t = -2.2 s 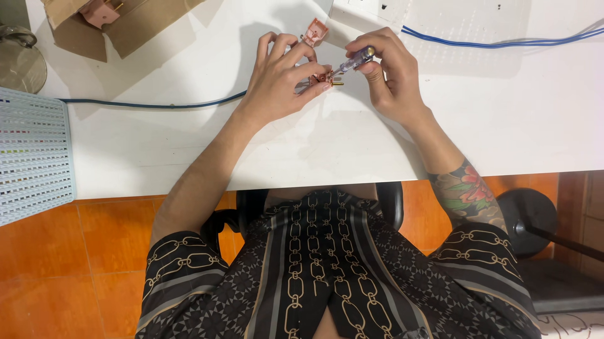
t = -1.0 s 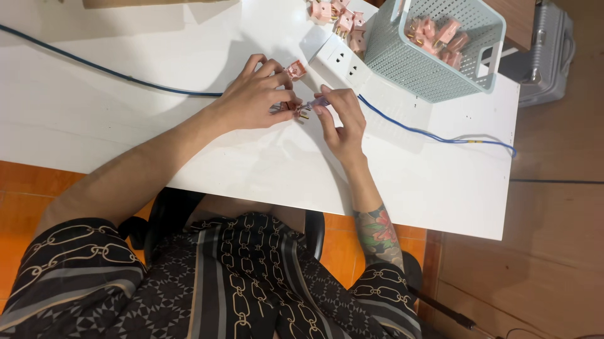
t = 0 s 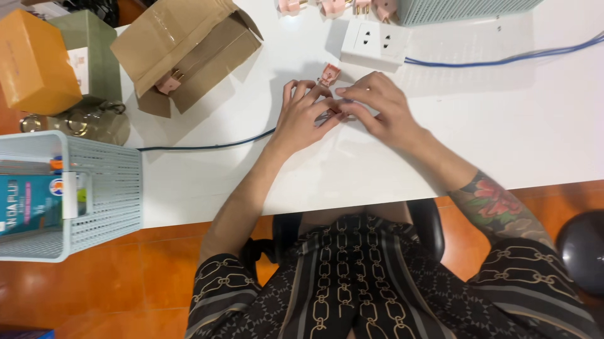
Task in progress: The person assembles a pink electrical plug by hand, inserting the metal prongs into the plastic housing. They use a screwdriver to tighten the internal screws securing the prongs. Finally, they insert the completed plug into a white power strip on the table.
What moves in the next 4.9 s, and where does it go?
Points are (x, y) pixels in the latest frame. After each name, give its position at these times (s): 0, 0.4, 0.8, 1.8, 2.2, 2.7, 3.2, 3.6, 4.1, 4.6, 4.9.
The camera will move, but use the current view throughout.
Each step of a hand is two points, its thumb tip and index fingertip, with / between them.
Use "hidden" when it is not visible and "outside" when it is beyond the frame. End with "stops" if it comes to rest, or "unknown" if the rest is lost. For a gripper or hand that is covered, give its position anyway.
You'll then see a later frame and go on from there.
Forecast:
clear-handled screwdriver: (343, 102) (340, 92) (344, 94) (349, 88) (345, 89) (358, 80) (383, 73) (369, 85) (365, 86) (363, 94) (364, 98)
pink plug cover: (329, 73) (329, 73) (329, 73) (329, 73) (329, 73) (329, 73) (329, 73) (330, 70) (344, 83) (338, 90) (339, 97)
left hand: (345, 115)/(335, 111) (345, 115)/(334, 109) (345, 113)/(339, 105) (345, 112)/(335, 104) (345, 112)/(339, 102) (345, 113)/(339, 99) (314, 84)/(318, 77) (336, 79)/(320, 70) (336, 93)/(333, 86) (327, 89)/(324, 101) (328, 92)/(326, 100)
right hand: (345, 105)/(340, 92) (335, 97)/(331, 85) (340, 97)/(332, 87) (335, 94)/(341, 76) (340, 94)/(334, 77) (359, 80)/(358, 60) (371, 69)/(366, 52) (358, 80)/(352, 68) (351, 88)/(345, 66) (342, 100)/(341, 75) (344, 104)/(342, 83)

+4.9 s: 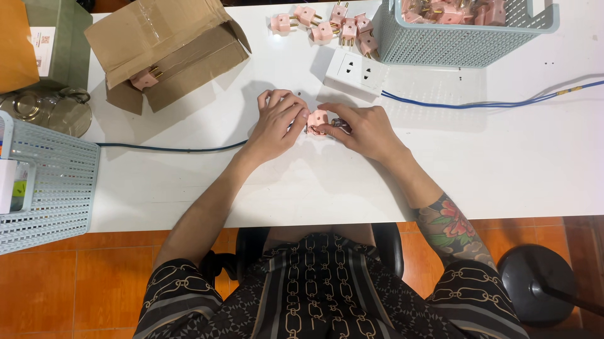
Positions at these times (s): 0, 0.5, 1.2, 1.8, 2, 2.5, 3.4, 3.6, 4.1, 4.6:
pink plug body with brass prongs: (316, 130) (317, 127) (317, 128) (319, 123) (319, 117) (315, 111) (314, 117) (314, 119) stops
left hand: (308, 113)/(305, 121) (310, 135)/(307, 115) (309, 135)/(304, 121) (308, 131)/(305, 119) (308, 123)/(306, 110) (305, 117)/(307, 103) (302, 115)/(312, 100) (299, 118)/(308, 97) (298, 122)/(309, 97) (298, 120)/(304, 103)
right hand: (322, 127)/(322, 107) (319, 134)/(325, 118) (321, 137)/(326, 121) (323, 131)/(328, 115) (323, 128)/(328, 109) (320, 122)/(326, 103) (320, 126)/(324, 109) (320, 127)/(323, 110) (320, 133)/(323, 117) (319, 130)/(324, 116)

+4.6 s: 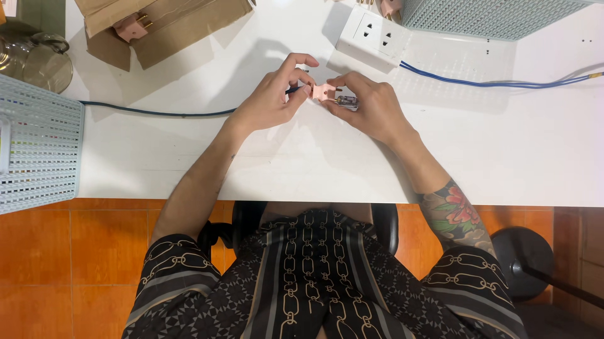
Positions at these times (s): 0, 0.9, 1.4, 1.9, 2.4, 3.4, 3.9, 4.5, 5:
clear-handled screwdriver: (347, 101) (345, 102) (348, 99) (348, 99) (358, 87) (319, 57) (354, 74) (345, 80) (361, 70)
pink plug body with brass prongs: (323, 93) (321, 81) (324, 80) (322, 81) (327, 78) (284, 33) (315, 70) (315, 76) (311, 63)
pink plug cover: (325, 92) (323, 81) (325, 80) (324, 81) (326, 77) (283, 33) (314, 70) (315, 75) (311, 63)
dark blue cable: (162, 113) (164, 111) (164, 113) (165, 111) (168, 113) (139, 120) (156, 116) (157, 113) (153, 116)
left hand: (306, 88)/(315, 68) (313, 92)/(317, 68) (309, 73)/(310, 57) (309, 75)/(310, 55) (317, 83)/(310, 66) (272, 36)/(276, 24) (305, 68)/(312, 62) (314, 76)/(320, 65) (308, 78)/(312, 64)
right hand: (328, 101)/(334, 85) (329, 101)/(328, 75) (331, 90)/(329, 67) (334, 90)/(328, 67) (331, 87)/(333, 73) (315, 58)/(316, 59) (329, 67)/(329, 66) (318, 79)/(321, 64) (343, 56)/(337, 45)

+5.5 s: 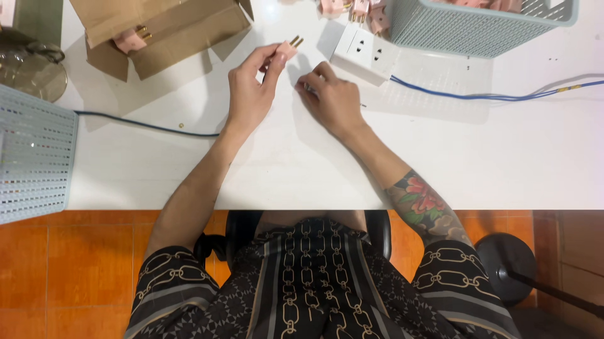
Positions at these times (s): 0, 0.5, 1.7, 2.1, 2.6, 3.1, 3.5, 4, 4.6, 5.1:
clear-handled screwdriver: (312, 91) (314, 90) (324, 94) (326, 92) (327, 92) (324, 92) (322, 90) (324, 89) (330, 81) (340, 73)
pink plug body with brass prongs: (287, 50) (288, 54) (306, 78) (310, 76) (312, 79) (311, 73) (310, 73) (311, 75) stops
pink plug cover: (286, 51) (287, 55) (304, 80) (308, 77) (311, 79) (309, 74) (308, 73) (310, 75) stops
left hand: (280, 56)/(286, 47) (282, 53)/(290, 54) (305, 73)/(311, 79) (307, 78)/(314, 77) (309, 81)/(317, 78) (308, 76)/(314, 73) (309, 77)/(314, 75) stops
right hand: (298, 85)/(302, 83) (310, 86)/(310, 85) (311, 85)/(311, 83) (314, 83)/(315, 82) (316, 85)/(314, 85) (316, 82)/(318, 82) (316, 83)/(315, 80) (316, 83)/(314, 81) (318, 79)/(317, 70) (308, 84)/(329, 58)

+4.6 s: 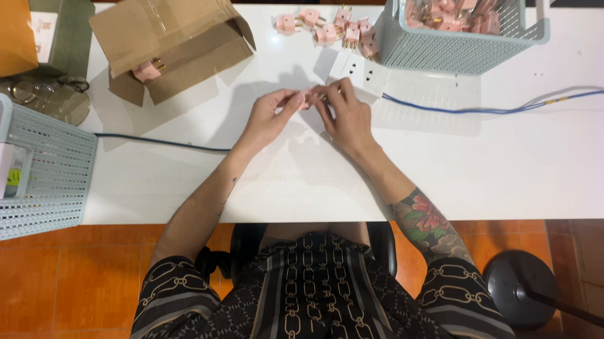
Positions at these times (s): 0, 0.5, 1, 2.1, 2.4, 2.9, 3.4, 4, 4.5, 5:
clear-handled screwdriver: (326, 100) (335, 92) (351, 87) (316, 93) (315, 94) (312, 95) (317, 95) (315, 98) stops
pink plug body with brass prongs: (306, 100) (309, 98) (302, 90) (285, 73) stops
pink plug cover: (306, 101) (309, 99) (302, 91) (284, 74) stops
left hand: (303, 97)/(307, 95) (305, 99)/(310, 98) (296, 91)/(300, 89) (276, 75)/(286, 78) (277, 75)/(285, 79) (278, 75)/(283, 77) (280, 77)/(279, 78) (278, 77)/(282, 78) stops
right hand: (315, 99)/(313, 90) (306, 103)/(324, 80) (339, 85)/(334, 76) (326, 102)/(329, 99) (325, 105)/(325, 104) (323, 107)/(323, 105) (323, 103)/(323, 93) (319, 103)/(322, 95) stops

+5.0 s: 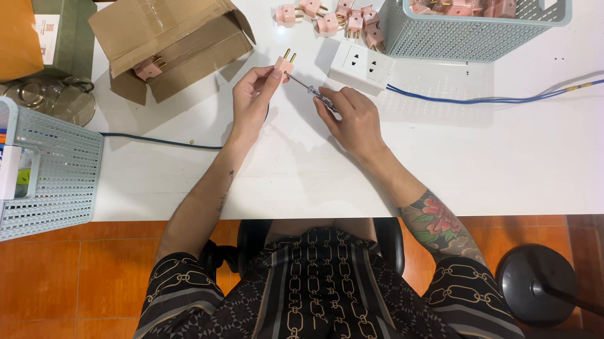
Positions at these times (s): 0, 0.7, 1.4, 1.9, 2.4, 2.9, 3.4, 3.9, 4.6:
left hand: (280, 71)/(283, 71) (286, 76)/(280, 72) (291, 84)/(285, 77) stops

